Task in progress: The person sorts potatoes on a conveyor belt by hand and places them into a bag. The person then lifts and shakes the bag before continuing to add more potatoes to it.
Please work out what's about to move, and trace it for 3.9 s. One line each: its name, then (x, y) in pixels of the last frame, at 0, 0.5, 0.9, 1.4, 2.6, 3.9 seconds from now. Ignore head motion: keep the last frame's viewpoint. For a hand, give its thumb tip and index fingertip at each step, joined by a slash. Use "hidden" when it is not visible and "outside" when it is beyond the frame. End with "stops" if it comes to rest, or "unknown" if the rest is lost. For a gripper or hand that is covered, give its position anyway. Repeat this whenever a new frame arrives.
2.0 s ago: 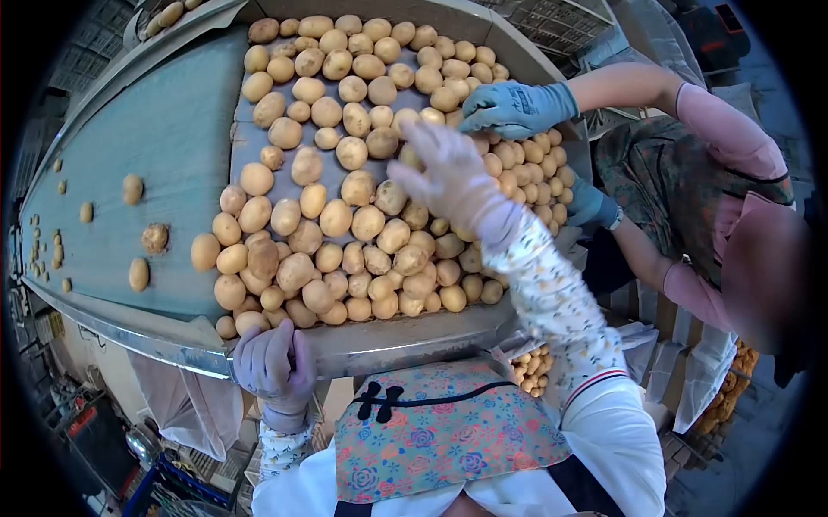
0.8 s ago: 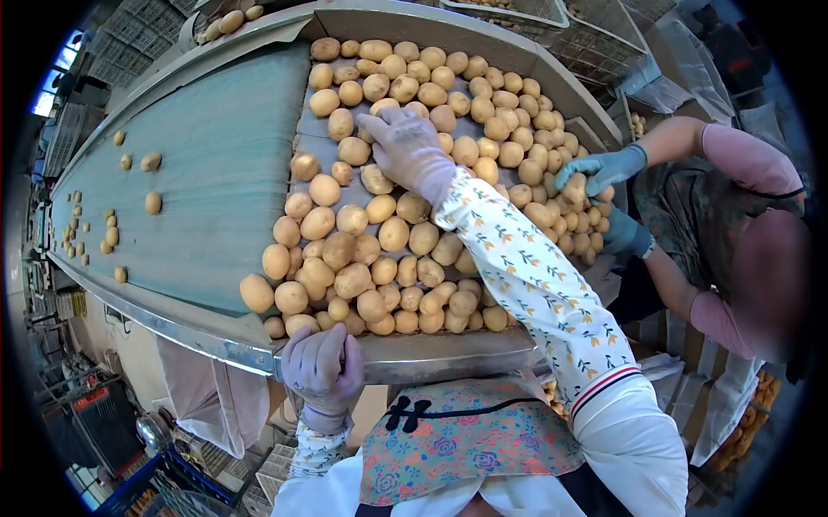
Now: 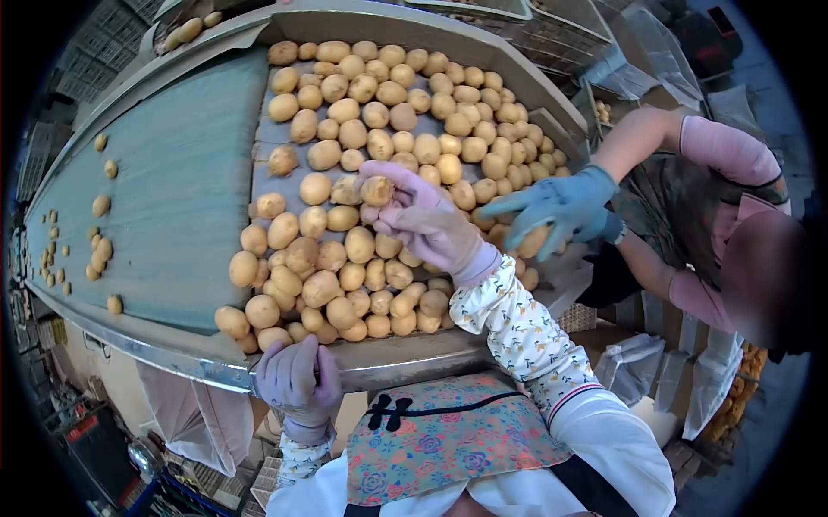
small blemished potato: (376, 191) (401, 293) (396, 286) hidden hidden hidden
right hand: (389, 213)/(363, 166) (398, 308)/(391, 277) (415, 291)/(414, 251) (357, 281)/(352, 274) (441, 308)/(435, 278) (457, 265)/(447, 248)

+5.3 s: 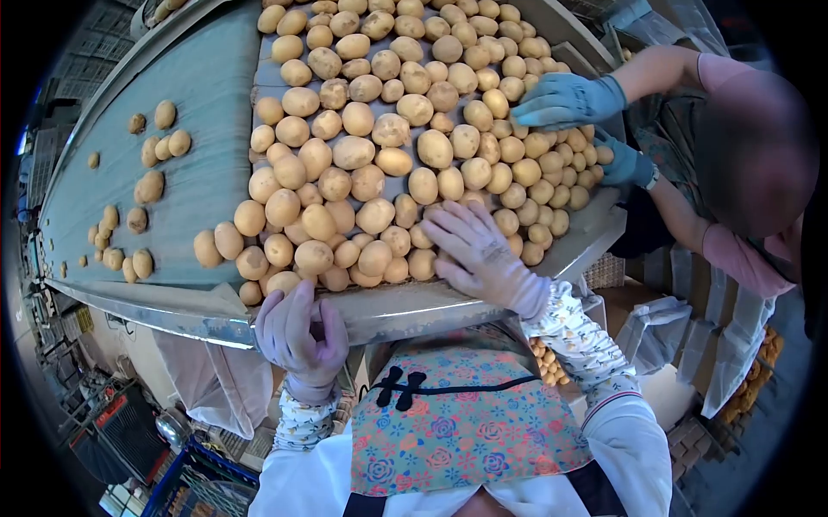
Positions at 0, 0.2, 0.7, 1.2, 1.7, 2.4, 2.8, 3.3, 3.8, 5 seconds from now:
white-lined bag of potatoes: (549, 362) (549, 362) (549, 362) (549, 362) (549, 362) (549, 362) (549, 362) (571, 349) (562, 349) (559, 351)
left hand: (320, 302)/(306, 288) (323, 307)/(309, 292) (344, 312)/(344, 306) (339, 313)/(340, 309) (335, 320)/(331, 315) (429, 340)/(420, 341) (538, 373)/(552, 349) (528, 344)/(511, 330) (524, 340)/(511, 345) (549, 325)/(555, 304)
right hand: (439, 269)/(433, 226) (476, 285)/(476, 251) (394, 223)/(403, 208) (404, 226)/(418, 210) (609, 36)/outside (548, 348)/(570, 324) (528, 386)/(533, 379) (539, 398)/(551, 401) (524, 408)/(516, 404) (539, 408)/(537, 407)

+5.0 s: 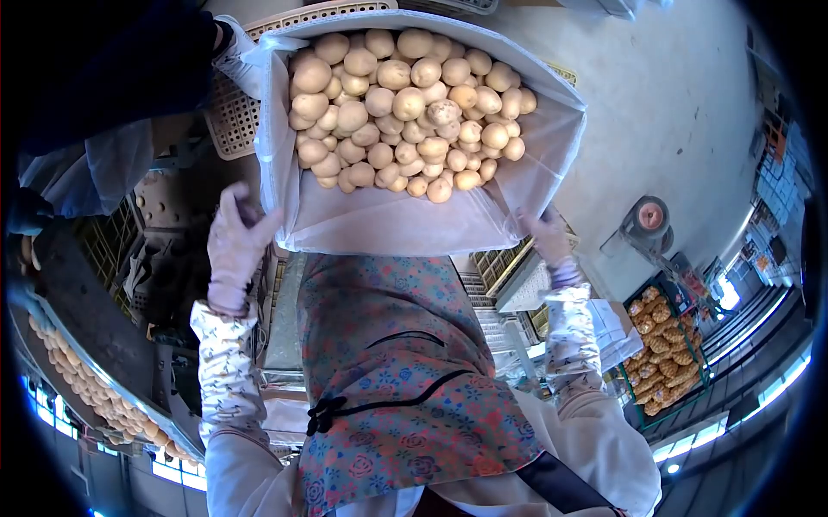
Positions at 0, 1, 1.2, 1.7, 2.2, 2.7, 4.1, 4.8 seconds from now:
white-lined bag of potatoes: (414, 132) (395, 167) (393, 148) (384, 143) (391, 145) (387, 145) stops
small yellow potato: hidden hidden hidden hidden hidden hidden (354, 207) (386, 225)
left hand: (278, 213)/(245, 187) (237, 109)/(242, 85) (245, 82)/(243, 63) (248, 81)/(246, 62) stops
right hand: (521, 212)/(530, 198) (549, 98)/(542, 80) (544, 77)/(540, 64) (544, 80)/(545, 61) (376, 134)/(382, 106) (387, 97)/(398, 96) (341, 220)/(333, 191) (369, 234)/(367, 224)

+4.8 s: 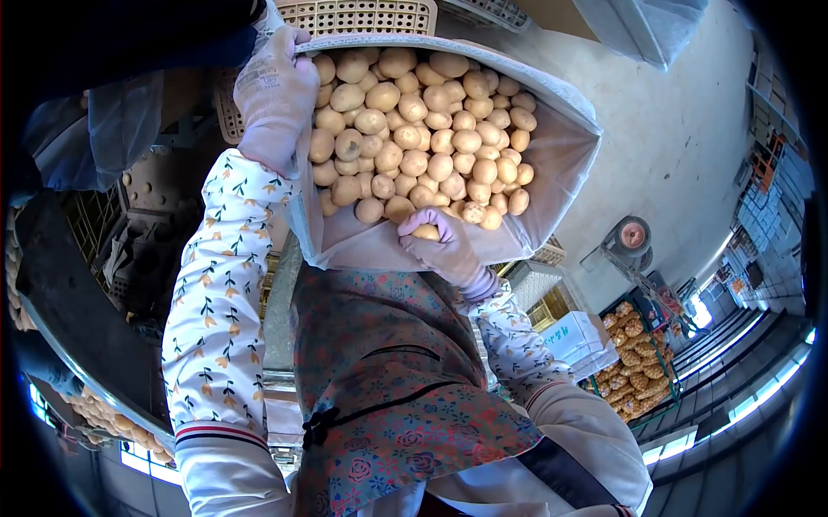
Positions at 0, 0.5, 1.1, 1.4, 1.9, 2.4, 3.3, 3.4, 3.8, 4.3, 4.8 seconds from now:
small yellow potato: (424, 233) (446, 234) (448, 220) (453, 227) (451, 236) hidden hidden hidden hidden hidden hidden
right hand: (406, 241)/(405, 230) (433, 242)/(426, 227) (459, 237)/(433, 197) (455, 244)/(432, 213) (440, 229)/(433, 217) (347, 149)/(338, 121) (386, 223)/(386, 180) (356, 213)/(346, 178) (392, 173)/(389, 143) (401, 184)/(400, 166) (335, 152)/(340, 138)

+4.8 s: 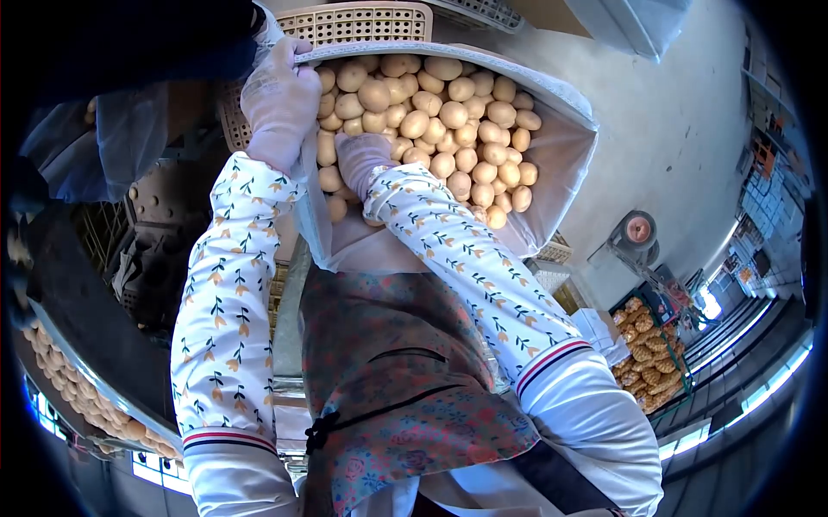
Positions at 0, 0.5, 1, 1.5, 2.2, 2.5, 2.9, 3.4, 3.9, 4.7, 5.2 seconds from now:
white-lined bag of potatoes: (433, 153) (434, 150) (435, 151) (434, 151) (433, 150) (449, 119) (440, 133) (455, 143) (436, 138) (452, 181) (449, 150)
round tan potato: hidden (422, 184) (435, 193) (416, 198) (425, 203) hidden hidden hidden hidden hidden hidden
left hand: (302, 65)/(302, 49) (302, 64)/(303, 47) (305, 61)/(303, 47) (304, 61)/(303, 46) (336, 240)/(341, 246) (330, 228)/(338, 240) (342, 238)/(353, 248) (320, 201)/(267, 182) (303, 65)/(282, 35) (313, 156)/(321, 130) (298, 69)/(295, 51)
right hand: (342, 158)/(345, 145) (442, 182)/(411, 154) (472, 170)/(414, 169) (447, 200)/(407, 202) (530, 230)/(519, 231) (542, 217)/(532, 222) (533, 219)/(520, 221) (582, 178)/(601, 156) (579, 86)/(580, 79) (588, 173)/(589, 153) (577, 100)/(575, 87)

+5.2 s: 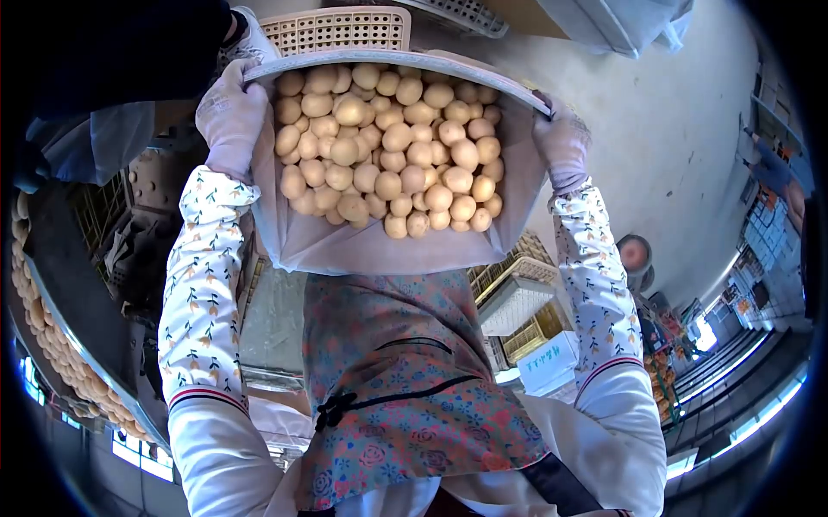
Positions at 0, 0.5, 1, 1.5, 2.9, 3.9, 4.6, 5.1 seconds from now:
white-lined bag of potatoes: (392, 158) (390, 156) (394, 157) (395, 159) (396, 140) stops
left hand: (250, 80)/(251, 64) (250, 78)/(252, 62) (251, 78)/(252, 60) (294, 233)/(262, 218) (277, 56)/(241, 46) stops
right hand: (539, 106)/(538, 93) (536, 107)/(538, 92) (506, 209)/(543, 188) (487, 241)/(476, 239) (467, 203)/(477, 209) (349, 192)/(345, 170) (338, 194)/(335, 179) (364, 219)/(360, 165)

